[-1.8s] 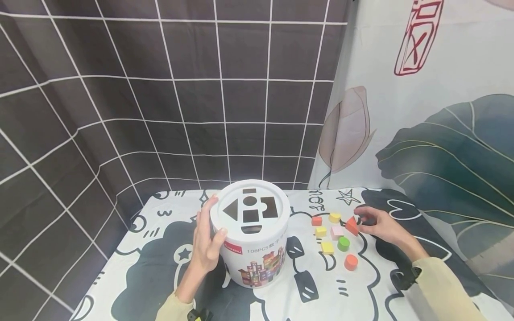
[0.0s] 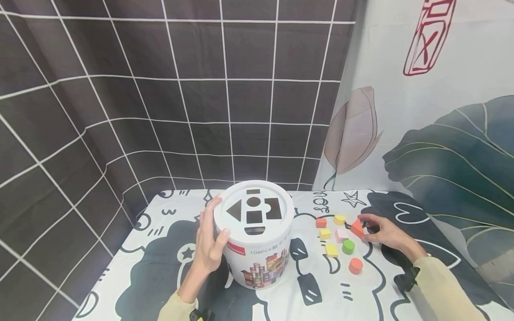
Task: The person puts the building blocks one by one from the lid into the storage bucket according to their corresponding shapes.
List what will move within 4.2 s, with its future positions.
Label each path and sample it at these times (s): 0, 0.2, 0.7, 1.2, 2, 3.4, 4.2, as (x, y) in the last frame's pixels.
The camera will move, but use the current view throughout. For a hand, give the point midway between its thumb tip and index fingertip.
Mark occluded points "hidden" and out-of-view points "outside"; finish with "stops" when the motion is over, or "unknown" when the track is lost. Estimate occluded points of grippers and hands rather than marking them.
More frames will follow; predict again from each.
orange triangular block: (357, 229) (357, 229) (357, 228) (355, 222) (348, 214) (328, 198) (303, 193)
right hand: (364, 230) (364, 230) (364, 229) (362, 224) (355, 215) (336, 199) (311, 193)

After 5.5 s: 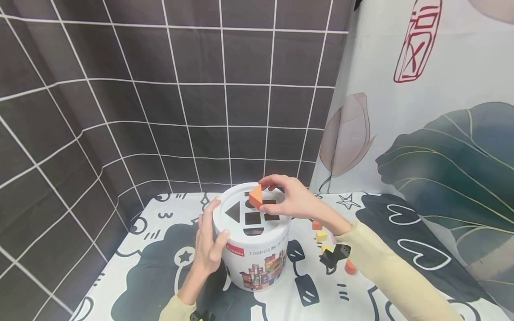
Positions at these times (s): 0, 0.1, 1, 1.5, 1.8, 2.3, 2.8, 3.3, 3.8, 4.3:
orange triangular block: (255, 197) (253, 198) (235, 204) (233, 209) hidden hidden hidden hidden hidden hidden
right hand: (264, 198) (261, 199) (242, 205) (241, 207) (257, 194) (305, 189) (334, 205) (342, 216) (347, 232) (354, 244)

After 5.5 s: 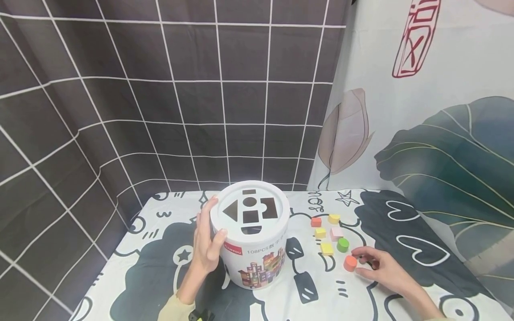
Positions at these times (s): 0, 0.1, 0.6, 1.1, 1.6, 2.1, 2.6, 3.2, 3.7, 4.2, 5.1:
orange cylinder block: (350, 263) (350, 263) (350, 263) (350, 263) (351, 258) (345, 244) (334, 226) (322, 209) (308, 196) (286, 191) (264, 191)
right hand: (357, 264) (357, 264) (355, 263) (353, 264) (355, 259) (350, 244) (339, 226) (328, 210) (313, 197) (292, 191) (268, 190)

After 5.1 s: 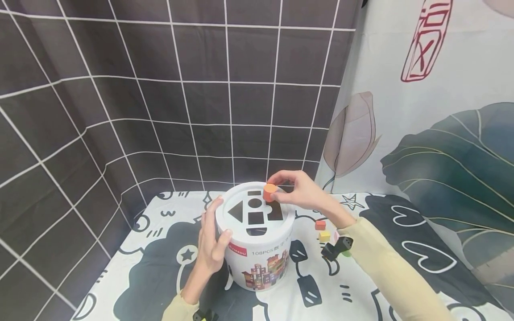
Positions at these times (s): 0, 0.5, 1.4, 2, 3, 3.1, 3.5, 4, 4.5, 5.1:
orange cylinder block: (270, 193) (259, 195) hidden hidden hidden hidden hidden hidden hidden hidden
right hand: (274, 192) (263, 194) (262, 196) (298, 195) (334, 235) (336, 240) (340, 246) (351, 245) (355, 249) (357, 251)

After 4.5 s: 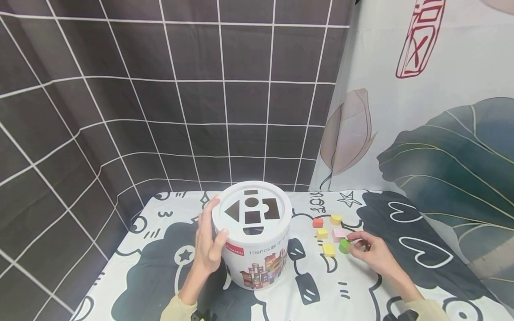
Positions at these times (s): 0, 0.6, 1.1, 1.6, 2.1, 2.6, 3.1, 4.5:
green cylinder block: (345, 246) (344, 246) (345, 245) (346, 244) (347, 238) (344, 232) (335, 222) (284, 191)
right hand: (353, 246) (354, 248) (352, 248) (353, 247) (353, 241) (351, 233) (342, 224) (291, 192)

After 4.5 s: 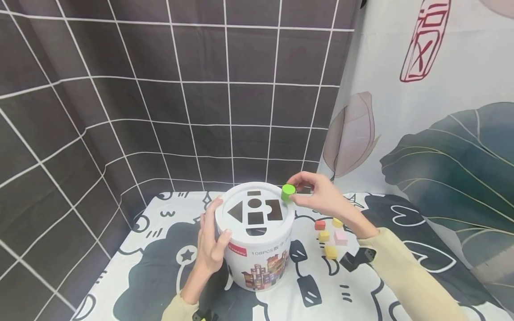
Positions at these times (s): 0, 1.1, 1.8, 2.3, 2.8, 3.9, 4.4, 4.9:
green cylinder block: (288, 193) (257, 196) (255, 204) hidden hidden hidden hidden hidden
right hand: (294, 193) (263, 196) (261, 198) (292, 187) (327, 200) (346, 222) (350, 229) (350, 234)

